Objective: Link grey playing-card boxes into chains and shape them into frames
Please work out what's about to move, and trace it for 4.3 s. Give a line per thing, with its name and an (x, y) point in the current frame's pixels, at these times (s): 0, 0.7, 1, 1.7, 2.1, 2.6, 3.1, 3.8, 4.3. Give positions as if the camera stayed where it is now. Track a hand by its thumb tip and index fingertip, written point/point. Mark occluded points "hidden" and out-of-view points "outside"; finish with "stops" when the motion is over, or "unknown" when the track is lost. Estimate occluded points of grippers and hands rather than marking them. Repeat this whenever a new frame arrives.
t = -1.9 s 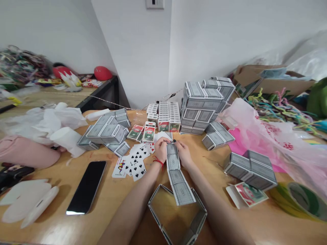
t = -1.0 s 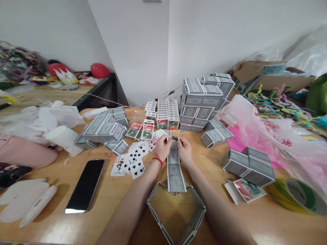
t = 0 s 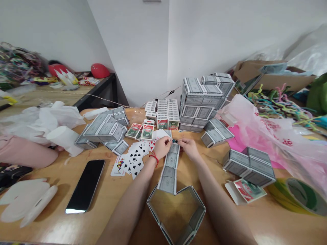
grey folded-card chain strip: (170, 167) (165, 168) (174, 171) (186, 169) (187, 167) (187, 167) (185, 168) (186, 167) (183, 170)

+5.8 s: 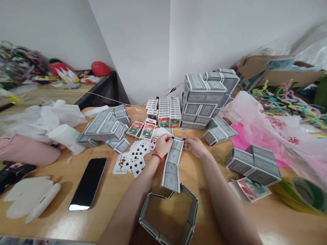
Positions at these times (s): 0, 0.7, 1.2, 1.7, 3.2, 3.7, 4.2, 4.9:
grey folded-card chain strip: (172, 164) (178, 165) (181, 165) (181, 165) (178, 144) (184, 146) (183, 146) (179, 144)
left hand: (171, 140)/(174, 139) (172, 139)/(176, 138) (174, 139)/(177, 138) (172, 141)/(176, 137) (176, 143)/(182, 146) (177, 142)/(187, 154) (177, 143)/(187, 154) (175, 139)/(185, 146)
right hand: (183, 141)/(181, 140) (180, 140)/(180, 141) (180, 139)/(180, 141) (180, 140)/(179, 143) (191, 133)/(193, 130) (197, 131)/(195, 131) (195, 131)/(194, 133) (186, 136)/(185, 129)

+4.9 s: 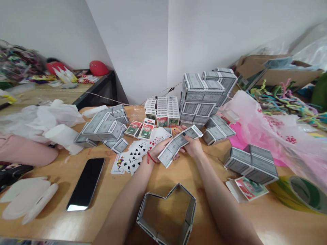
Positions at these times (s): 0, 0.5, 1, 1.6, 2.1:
grey folded-card chain strip: (177, 144) (167, 137) (152, 131) (150, 131) (153, 132)
heart-shaped grey card frame: (167, 214) (167, 214) (168, 211) (185, 143) (187, 140)
left hand: (173, 139)/(183, 146) (162, 135)/(171, 135) (145, 132)/(154, 128) (143, 131)/(151, 128) (146, 131)/(154, 128)
right hand: (184, 135)/(183, 129) (184, 140)/(183, 141) (186, 182)/(173, 179) (196, 130)/(195, 125) (188, 150)/(191, 155)

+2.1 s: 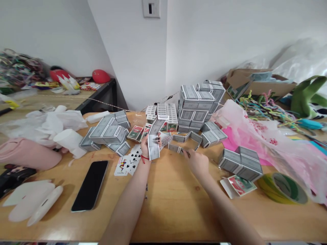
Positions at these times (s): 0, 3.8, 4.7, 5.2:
grey folded-card chain strip: (154, 135) hidden (142, 140) (142, 139)
spades playing card: hidden hidden (158, 158) (167, 153)
right hand: (186, 152)/(189, 157) (148, 167)/(149, 155) (158, 163)/(159, 155) (169, 153)/(167, 147)

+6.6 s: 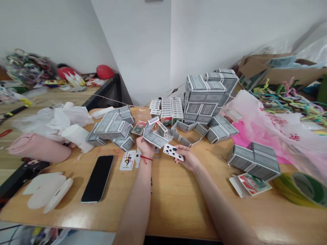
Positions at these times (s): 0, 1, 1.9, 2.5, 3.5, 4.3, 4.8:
grey folded-card chain strip: (151, 135) (151, 135) (150, 135) (156, 139) (160, 138) (161, 138) (154, 139)
spades playing card: (174, 152) (173, 152) (169, 152) (169, 160) (169, 158) (169, 157) (167, 154)
left hand: (143, 136)/(149, 129) (143, 136)/(150, 130) (140, 133)/(150, 129) (143, 131)/(153, 131) (148, 131)/(155, 132) (148, 131)/(155, 132) (139, 132)/(147, 132)
right hand: (175, 152)/(173, 149) (175, 151)/(173, 148) (171, 149)/(174, 150) (168, 160)/(166, 155) (167, 159)/(168, 156) (168, 159)/(167, 154) (166, 157)/(168, 158)

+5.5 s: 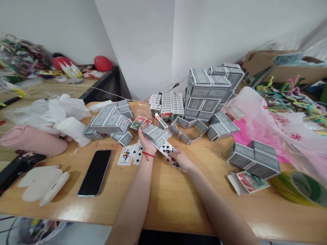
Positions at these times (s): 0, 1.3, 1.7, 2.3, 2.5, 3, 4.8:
grey folded-card chain strip: (154, 135) (157, 136) (159, 137) stops
left hand: (139, 128)/(147, 128) (142, 130)/(150, 131) (145, 130)/(152, 131) stops

